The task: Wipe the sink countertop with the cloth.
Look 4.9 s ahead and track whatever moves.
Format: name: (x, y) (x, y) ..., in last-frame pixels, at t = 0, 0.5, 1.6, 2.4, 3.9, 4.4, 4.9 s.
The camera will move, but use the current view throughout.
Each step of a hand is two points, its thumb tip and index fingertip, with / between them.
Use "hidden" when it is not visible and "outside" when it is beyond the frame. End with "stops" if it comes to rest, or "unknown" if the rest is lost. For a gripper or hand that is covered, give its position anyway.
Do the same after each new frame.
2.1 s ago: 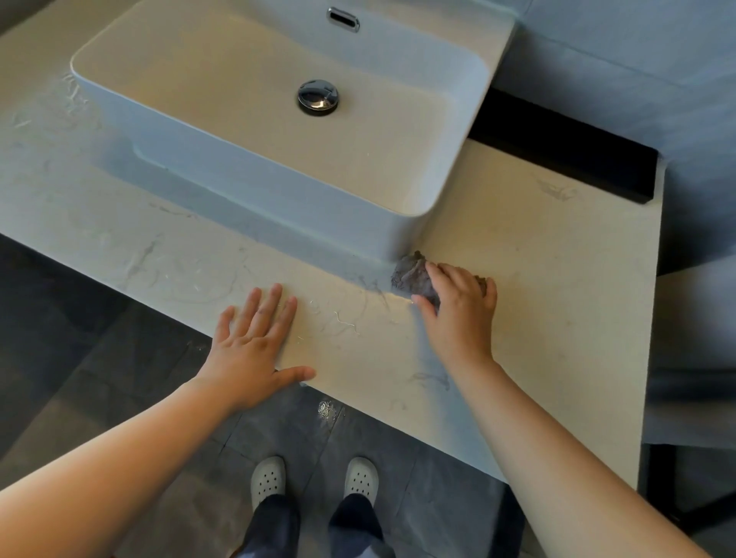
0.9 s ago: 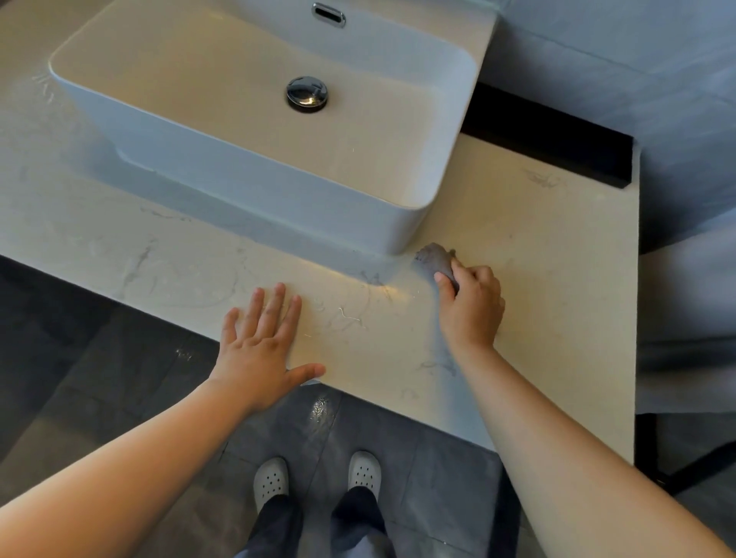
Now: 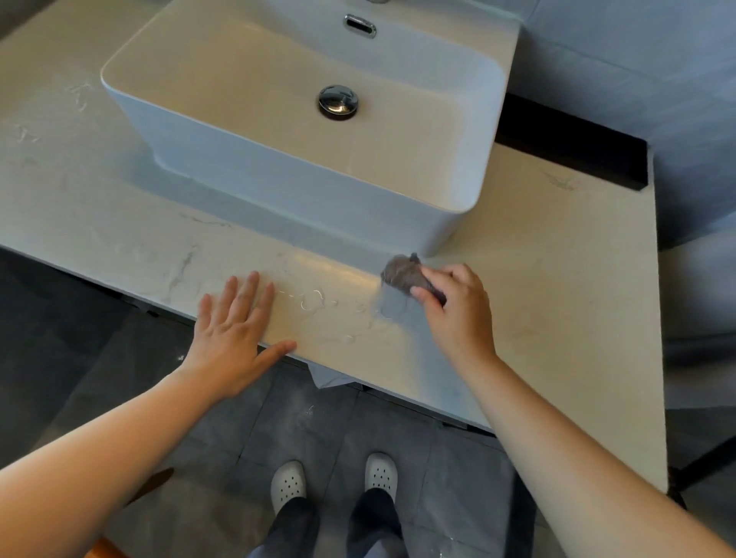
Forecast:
small gray cloth: (407, 275) (372, 304) (360, 249) (315, 323) (272, 358) (304, 226) (274, 252)
left hand: (293, 340)/(266, 279) (290, 340)/(268, 280) (278, 337)/(272, 281) (234, 327)/(214, 269) (227, 318)/(217, 268) (201, 321)/(215, 271) (185, 297)/(177, 254)
right hand: (415, 289)/(420, 268) (379, 319)/(386, 301) (366, 264)/(374, 246) (322, 335)/(327, 316) (283, 364)/(283, 341) (312, 238)/(319, 223) (283, 266)/(290, 250)

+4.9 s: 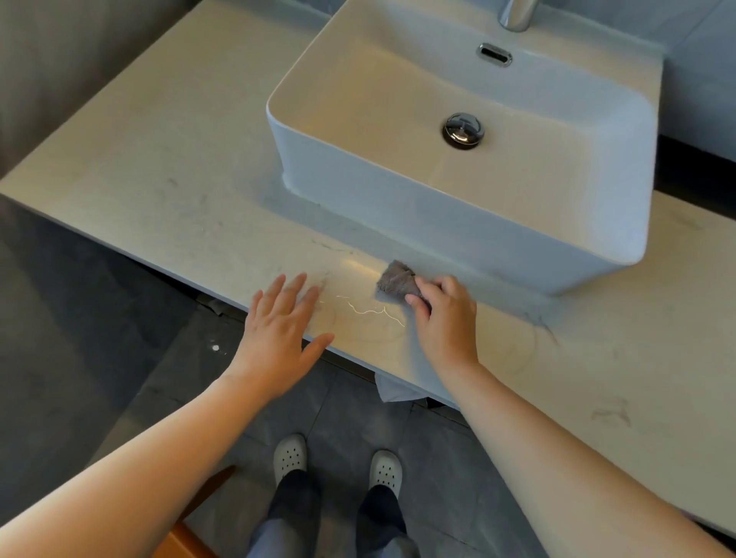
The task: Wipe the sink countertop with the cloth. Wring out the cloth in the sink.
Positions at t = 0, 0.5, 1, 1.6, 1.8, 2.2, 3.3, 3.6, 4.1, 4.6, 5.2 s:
small gray cloth: (401, 283) (354, 363) (419, 247) (389, 246) (364, 282) (331, 343) (315, 315) (315, 289) (427, 133) (536, 53) (536, 107)
left hand: (334, 330)/(315, 282) (298, 316)/(276, 263) (298, 316)/(276, 263) (297, 316)/(276, 262) (298, 317)/(276, 262) (283, 312)/(278, 264) (271, 307)/(274, 266) (292, 295)/(307, 226) (379, 145)/(374, 156) (515, 99)/(501, 103) (533, 99)/(522, 85)
right hand: (411, 298)/(417, 281) (369, 378)/(368, 354) (427, 265)/(433, 245) (401, 270)/(404, 248) (381, 307)/(382, 282) (352, 362)/(346, 332) (333, 324)/(326, 304) (328, 297)/(319, 277) (465, 130)/(498, 67) outside (532, 115)/(554, 121)

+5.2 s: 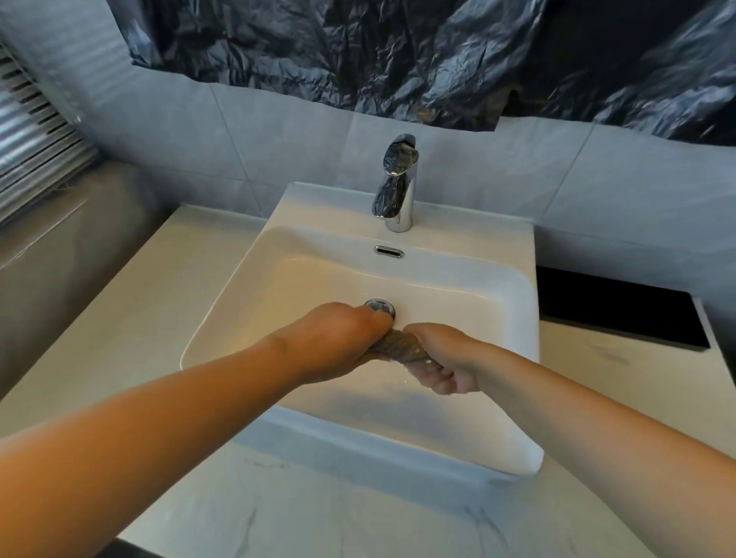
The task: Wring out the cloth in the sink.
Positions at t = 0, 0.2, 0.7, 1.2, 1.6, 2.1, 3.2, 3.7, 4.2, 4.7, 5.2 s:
small gray cloth: (399, 345) (399, 339) (411, 344) (401, 355) (407, 355) (413, 338) (413, 355) (410, 348) (416, 352) (407, 359) (361, 422)
left hand: (390, 346)/(384, 327) (389, 346)/(384, 338) (402, 363)/(391, 379) (404, 369)/(380, 365) (403, 362)/(387, 347) (400, 352)/(387, 372) (415, 372)/(394, 354) (410, 355)/(401, 329) (407, 356)/(398, 333) (410, 381)/(389, 352) (360, 456)/(336, 450)
right hand: (402, 344)/(415, 358) (398, 303)/(405, 340) (434, 330)/(418, 300) (411, 307)/(411, 353) (415, 333)/(413, 357) (453, 340)/(452, 298) (423, 327)/(428, 364) (423, 323)/(420, 362) (424, 344)/(425, 372) (416, 331)/(421, 344) (387, 402)/(366, 406)

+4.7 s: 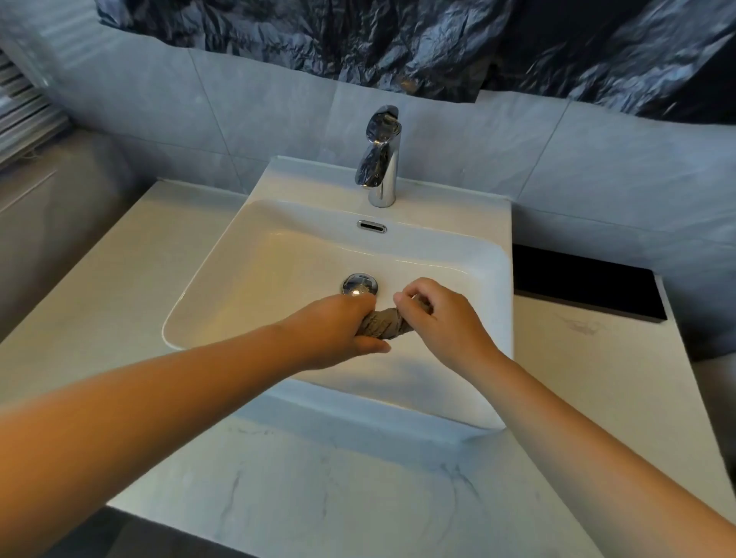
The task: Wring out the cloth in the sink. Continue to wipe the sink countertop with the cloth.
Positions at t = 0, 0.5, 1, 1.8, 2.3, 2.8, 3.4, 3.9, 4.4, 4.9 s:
small gray cloth: (388, 323) (343, 378) (257, 490) (327, 440) (309, 430) (246, 528) (288, 418) (244, 447) (166, 545) (255, 408)
left hand: (391, 343)/(371, 318) (341, 406)/(319, 405) (239, 505)/(237, 509) (180, 515)/(184, 493) (172, 532)/(171, 480) (169, 530)/(173, 469) (170, 528)/(174, 471) (129, 544)/(169, 479) (114, 508)/(122, 452) (103, 512)/(124, 454)
right hand: (397, 296)/(401, 309) (368, 359)/(348, 363) (282, 454)/(266, 460) (325, 438)/(331, 440) (304, 434)/(309, 437) (239, 531)/(248, 540) (293, 432)/(297, 411) (250, 468)/(252, 446) (178, 557)/(178, 532) (258, 420)/(264, 402)

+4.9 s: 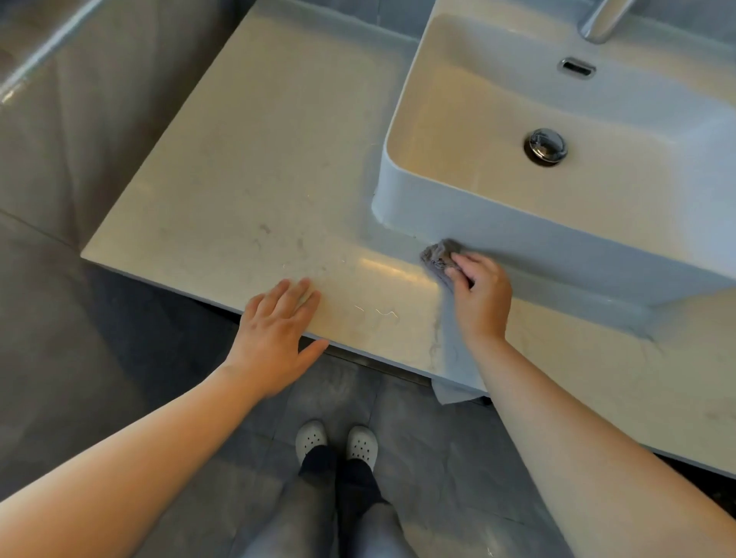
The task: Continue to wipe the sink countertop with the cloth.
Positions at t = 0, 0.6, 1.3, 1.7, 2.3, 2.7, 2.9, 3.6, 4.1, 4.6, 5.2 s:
small gray cloth: (444, 260) (408, 267) (389, 316) (397, 243) (339, 301) (317, 348) (332, 298) (343, 243) (290, 319) (274, 187) (352, 30)
left hand: (327, 337)/(314, 293) (328, 337)/(314, 294) (299, 327)/(293, 282) (264, 300)/(250, 249) (248, 300)/(251, 252) (252, 301)/(249, 250) (252, 301)/(249, 251) (242, 302)/(250, 251) (217, 299)/(227, 254) (155, 228)/(166, 205) (221, 88)/(223, 80)
right hand: (451, 271)/(453, 255) (419, 279)/(416, 261) (406, 327)/(402, 307) (407, 254)/(406, 237) (350, 315)/(349, 291) (336, 339)/(334, 318) (361, 278)/(366, 255) (349, 262)/(350, 242) (302, 332)/(294, 308) (283, 199)/(266, 170) (355, 40)/(349, 29)

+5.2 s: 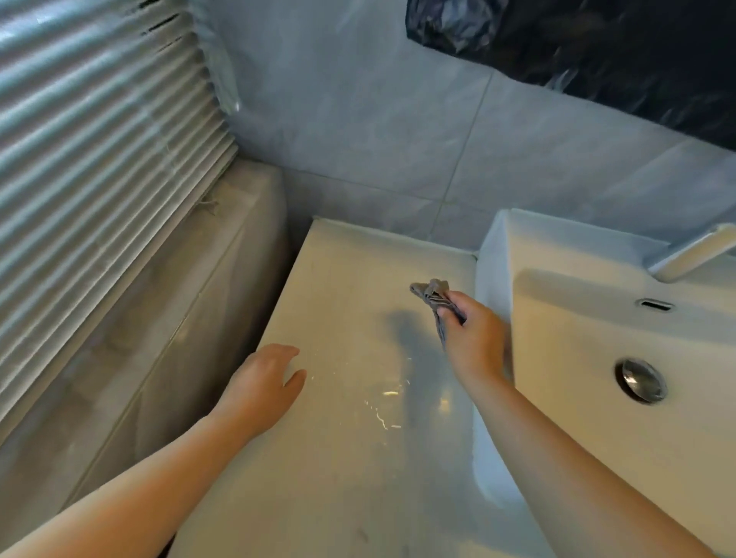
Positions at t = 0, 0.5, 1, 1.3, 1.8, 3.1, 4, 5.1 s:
small gray cloth: (437, 299) (453, 254) (446, 258) (413, 284) (429, 246) (361, 302) (365, 253) (346, 237)
left hand: (304, 366)/(299, 344) (330, 289)/(319, 265) (330, 291)/(322, 267) (330, 290)/(322, 266) (330, 290)/(323, 265) (308, 300)/(285, 274) stops
right hand: (443, 309)/(434, 297) (459, 267)/(463, 253) (450, 273)/(454, 259) (419, 302)/(419, 283) (438, 257)/(438, 243) (376, 311)/(366, 295) (375, 262)/(369, 248) (358, 246)/(353, 232)

